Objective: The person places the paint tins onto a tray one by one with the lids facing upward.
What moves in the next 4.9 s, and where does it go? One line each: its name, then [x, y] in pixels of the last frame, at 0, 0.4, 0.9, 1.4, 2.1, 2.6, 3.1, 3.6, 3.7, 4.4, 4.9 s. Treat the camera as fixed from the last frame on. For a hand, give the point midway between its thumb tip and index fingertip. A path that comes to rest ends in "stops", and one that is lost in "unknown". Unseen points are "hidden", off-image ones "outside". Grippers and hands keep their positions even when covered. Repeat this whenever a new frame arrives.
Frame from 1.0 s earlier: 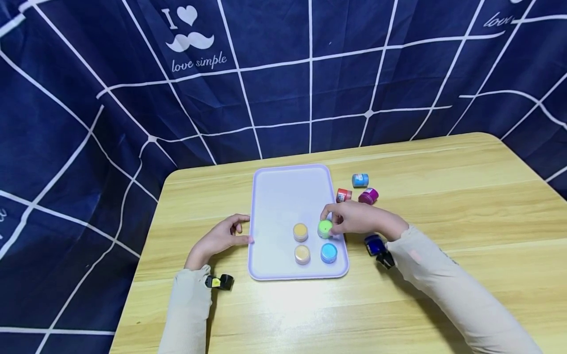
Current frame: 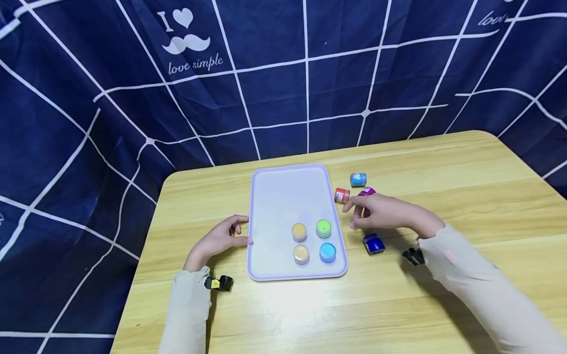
dark blue paint tin: [373, 244] [373, 244] [373, 244] [373, 245] [372, 245] [374, 247] [375, 245] [369, 229] [367, 226] [346, 209] [333, 205]
right hand: [357, 221] [373, 229] [380, 238] [383, 244] [381, 246] [383, 248] [385, 245] [379, 230] [377, 227] [356, 210] [342, 205]

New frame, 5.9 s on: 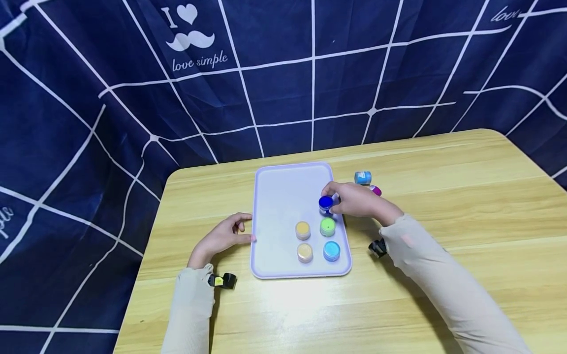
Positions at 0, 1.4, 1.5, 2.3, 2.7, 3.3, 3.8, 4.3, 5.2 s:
magenta paint tin: [376, 190] [376, 190] [376, 190] [376, 190] [376, 190] [368, 203] stops
right hand: [336, 204] [335, 207] [335, 207] [352, 190] [370, 190] [379, 200] stops

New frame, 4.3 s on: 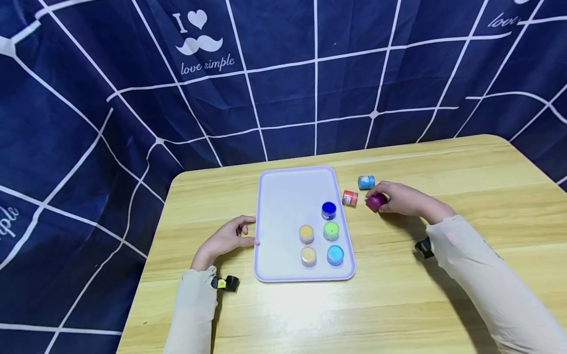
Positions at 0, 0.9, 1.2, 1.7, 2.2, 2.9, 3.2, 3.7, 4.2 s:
magenta paint tin: [377, 202] [377, 201] [376, 195] [376, 181] [369, 177] [350, 176] [341, 174] [330, 182] [326, 190]
right hand: [383, 204] [382, 202] [382, 197] [384, 184] [379, 179] [362, 176] [353, 174] [342, 183] [338, 190]

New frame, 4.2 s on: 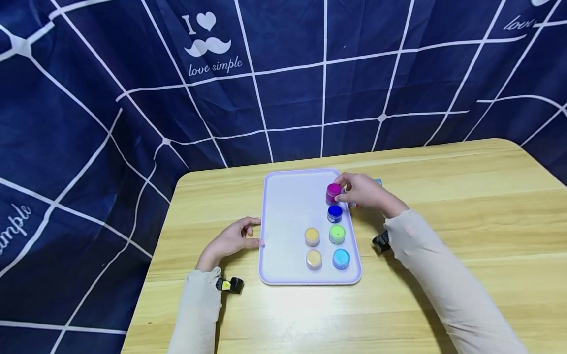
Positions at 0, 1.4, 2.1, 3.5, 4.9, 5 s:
red paint tin: [357, 201] [357, 201] [357, 201] [357, 202] [366, 195] [367, 193]
right hand: [344, 193] [341, 194] [356, 185] [368, 203] [378, 197] [379, 195]

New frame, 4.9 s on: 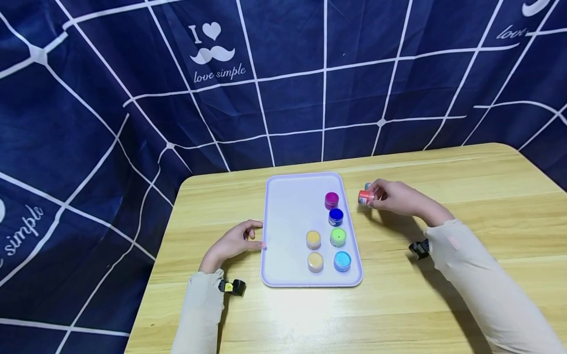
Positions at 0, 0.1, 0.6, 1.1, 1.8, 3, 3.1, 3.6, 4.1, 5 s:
red paint tin: [366, 198] [367, 196] [360, 191] [349, 189] [331, 195] [316, 210] [315, 211] [313, 216] stops
right hand: [378, 200] [379, 198] [373, 195] [361, 192] [342, 196] [324, 213] stops

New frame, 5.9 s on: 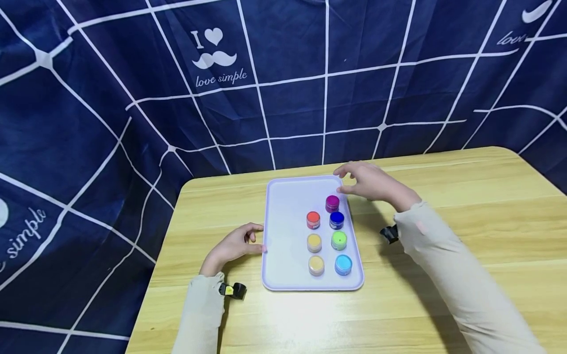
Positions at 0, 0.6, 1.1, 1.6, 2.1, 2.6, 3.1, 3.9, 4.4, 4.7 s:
light blue paint tin: [373, 193] [373, 193] [374, 192] [374, 192] [374, 192] [378, 189] [373, 181] [338, 183] [324, 186] [320, 188]
right hand: [346, 183] [374, 181] [383, 189] [385, 193] [385, 194] [390, 190] [385, 182] [350, 185] [335, 188] [329, 190]

